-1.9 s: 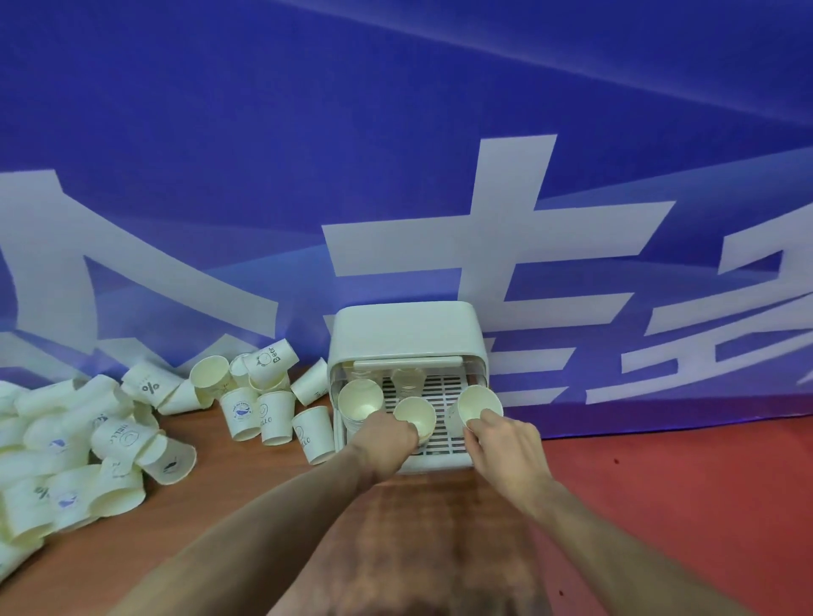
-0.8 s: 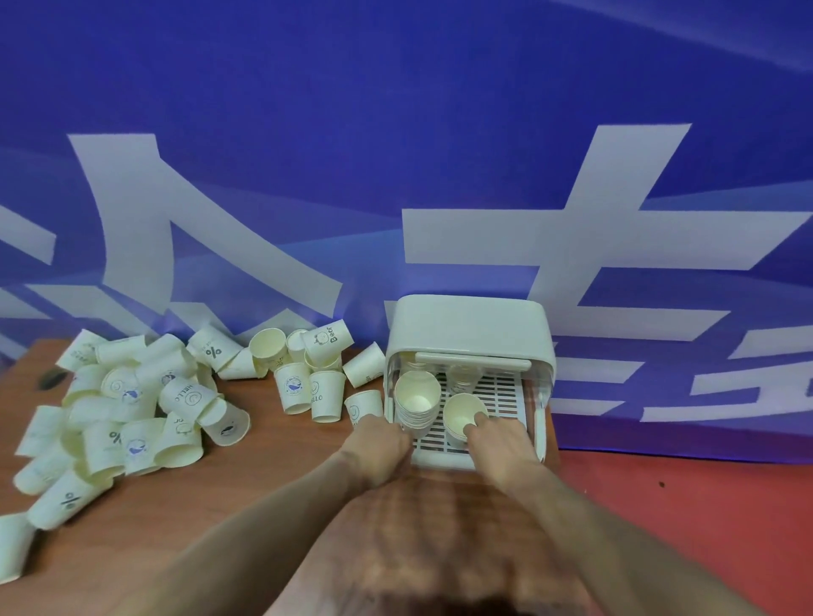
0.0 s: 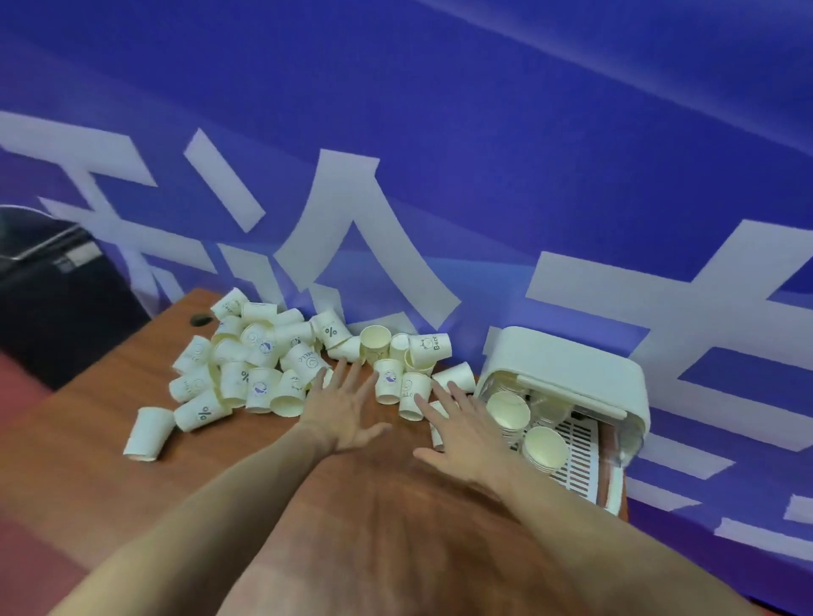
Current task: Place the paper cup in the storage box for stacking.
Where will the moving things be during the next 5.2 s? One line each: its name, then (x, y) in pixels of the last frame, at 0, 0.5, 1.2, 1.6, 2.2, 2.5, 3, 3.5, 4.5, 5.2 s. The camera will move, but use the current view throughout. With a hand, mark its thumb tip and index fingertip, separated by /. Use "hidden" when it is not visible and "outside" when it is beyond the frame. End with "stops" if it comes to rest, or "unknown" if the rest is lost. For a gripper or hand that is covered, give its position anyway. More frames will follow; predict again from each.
paper cup with percent sign: (235, 382) (235, 382) (235, 382) (233, 382) (241, 385) (292, 393) (454, 424) (560, 425) (556, 451) hidden
paper cup with smiley print: (290, 394) (290, 394) (290, 394) (291, 394) (324, 408) (365, 411) (506, 435) (618, 458) (582, 433) (548, 446)
left hand: (391, 420)/(376, 366) (241, 419)/(220, 377) (226, 365)/(220, 363) (233, 364)/(224, 367) (240, 374)/(235, 376) (290, 392)/(286, 391) (451, 425)/(445, 423) (557, 438)/(536, 438) (531, 445)/(515, 440) (506, 442)/(483, 439)
right hand: (413, 447)/(416, 391) (296, 430)/(298, 381) (287, 399)/(288, 387) (308, 414)/(301, 397) (337, 386)/(337, 389) (380, 399)/(385, 403) (531, 437)/(544, 456) (654, 465)/(662, 487) (614, 444)/(625, 463) (577, 448)/(587, 474)

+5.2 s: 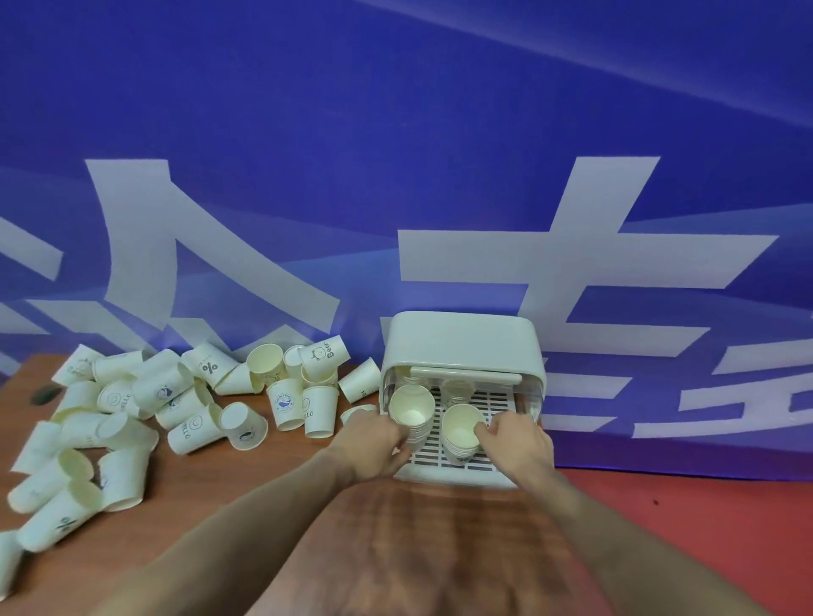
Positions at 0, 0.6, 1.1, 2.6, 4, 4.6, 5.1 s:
paper cup with percent sign: (60, 516) (60, 516) (60, 516) (79, 508) (461, 409) (469, 430) (460, 434)
paper cup with blue logo: (123, 478) (123, 478) (123, 478) (141, 472) (540, 439) (523, 425) (480, 414)
left hand: (412, 444)/(391, 446) (273, 486)/(254, 409) (65, 559)/(33, 491) (84, 508)/(63, 507) (460, 431)/(444, 431) (458, 439)/(443, 432) (422, 450)/(406, 449)
right hand: (485, 426)/(498, 450) (303, 493)/(307, 413) (147, 522)/(154, 447) (143, 474)/(157, 468) (543, 453)/(550, 458) (530, 439)/(542, 452) (486, 433)/(489, 437)

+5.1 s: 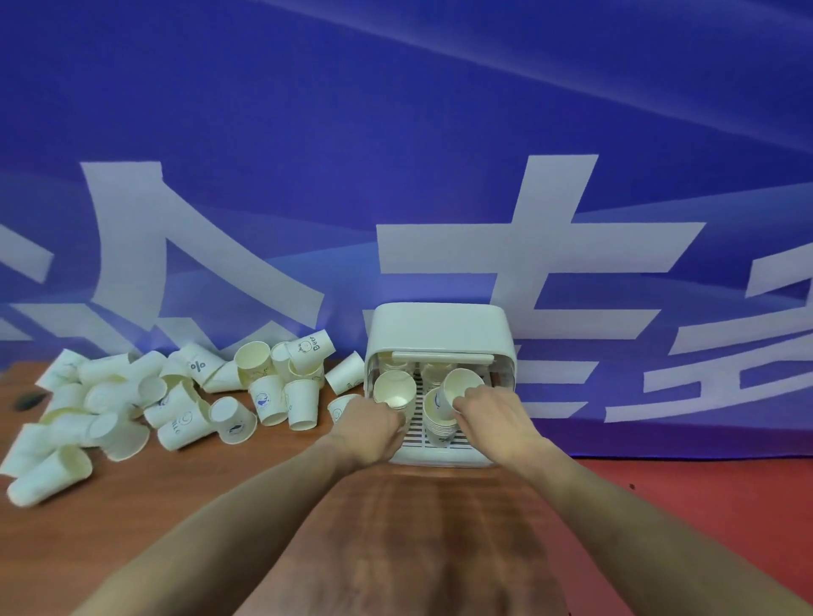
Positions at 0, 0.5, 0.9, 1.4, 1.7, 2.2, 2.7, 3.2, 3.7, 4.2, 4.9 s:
paper cup with blue logo: (457, 391) (439, 407) (446, 406) stops
paper cup with HELLO smiley: outside outside outside outside (27, 538) (116, 497) (126, 444) (133, 439) (156, 426) (310, 427) (433, 396)
white printed paper cup: (253, 361) (253, 361) (253, 361) (253, 361) (253, 361) (253, 361) (253, 361) (246, 367) (266, 379) (387, 422) (511, 414)
left hand: (404, 426)/(390, 427) (350, 433)/(340, 426) (249, 469)/(255, 449) unknown
right hand: (462, 406)/(465, 410) (440, 420)/(445, 412) (354, 451)/(357, 431) (272, 507)/(259, 454) (250, 492)/(245, 440) (209, 415)/(210, 377) (242, 372)/(243, 362) (246, 367)/(246, 368) (259, 389)/(263, 390) (386, 440)/(393, 444) (520, 433)/(523, 444)

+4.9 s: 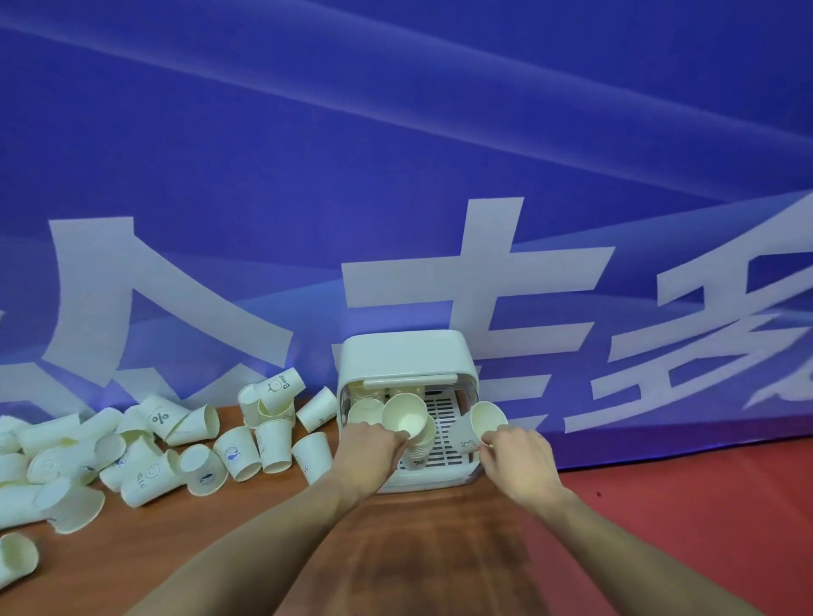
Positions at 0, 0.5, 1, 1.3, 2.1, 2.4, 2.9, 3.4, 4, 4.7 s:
white printed paper cup: (478, 425) (470, 418) (462, 406) (435, 407) (414, 425) stops
left hand: (410, 437)/(399, 438) (415, 439)/(405, 442) (406, 445)/(401, 435) (391, 454)/(387, 441) (360, 454)/(351, 452) (311, 484)/(307, 454) (156, 556)/(134, 494) (66, 557)/(48, 500) (118, 453)/(135, 438) (103, 458)/(115, 454)
right hand: (487, 440)/(490, 452) (482, 431)/(487, 445) (477, 447)/(484, 451) (455, 456)/(454, 453) (410, 434)/(414, 423) (350, 468)/(340, 427) (215, 519)/(209, 459) (128, 529)/(132, 474) (150, 470)/(165, 457) (152, 466)/(159, 466)

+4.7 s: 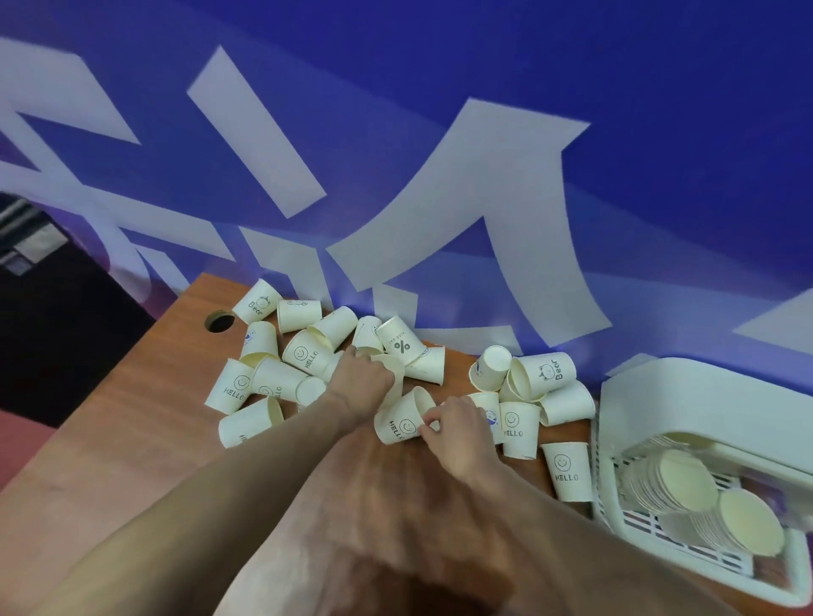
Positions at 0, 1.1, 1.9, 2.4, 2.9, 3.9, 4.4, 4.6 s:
paper cup with blue logo: (387, 378) (683, 528) (781, 534) (788, 542) hidden hidden hidden hidden
paper cup with HELLO smiley: (404, 417) (768, 597) outside outside (781, 520) hidden hidden hidden
stack of white paper cups: (730, 525) (730, 525) (730, 525) (730, 525) (730, 525) (741, 526) (738, 507) (741, 511)
left hand: (369, 384)/(375, 381) (691, 563)/(658, 550) (766, 558)/(753, 551) (783, 555)/(747, 541) (754, 560)/(715, 546) (772, 587)/(720, 558) (769, 584)/(776, 544) (761, 577)/(768, 543)
right hand: (419, 419)/(420, 417) (778, 615)/outside outside outside outside (800, 522)/(768, 508) (764, 502)/(736, 490) (762, 503)/(738, 497)

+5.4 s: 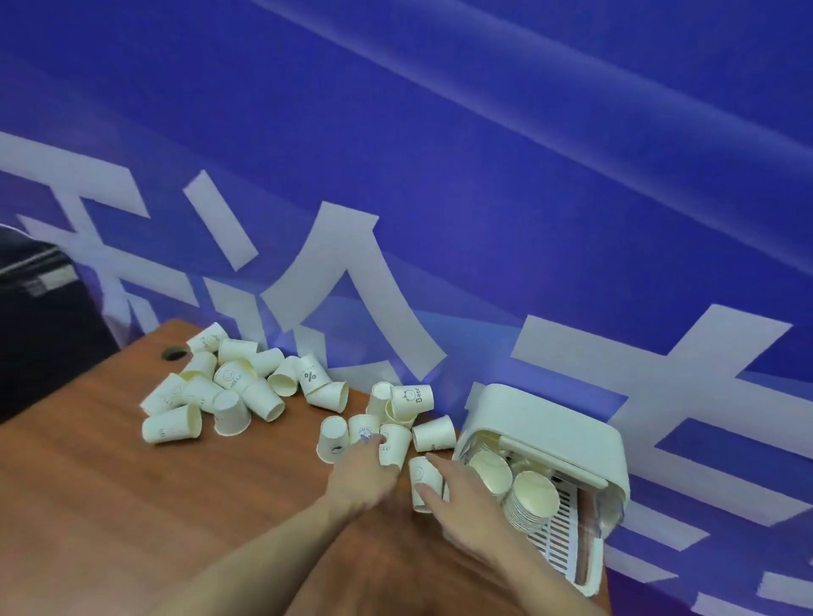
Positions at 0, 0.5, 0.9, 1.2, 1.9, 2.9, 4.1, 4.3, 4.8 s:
white printed paper cup: (171, 424) (171, 424) (171, 424) (188, 435) hidden (362, 504) (572, 532) (571, 546) (570, 545)
white paper cup: (263, 400) (263, 400) (263, 400) (263, 400) (260, 399) (416, 498) (663, 609) (654, 600) (602, 540)
left hand: (395, 461)/(386, 438) (190, 437)/(179, 391) (153, 431)/(170, 403) (167, 413)/(179, 414) (194, 410)/(189, 415) (352, 504)/(342, 498) (559, 550)/(552, 552) (555, 558)/(553, 560) (544, 556)/(535, 547)
right hand: (420, 482)/(424, 453) (277, 435)/(293, 398) (242, 415)/(251, 389) (251, 391)/(250, 375) (261, 394)/(262, 386) (411, 502)/(423, 521) outside outside (614, 607)/(621, 601)

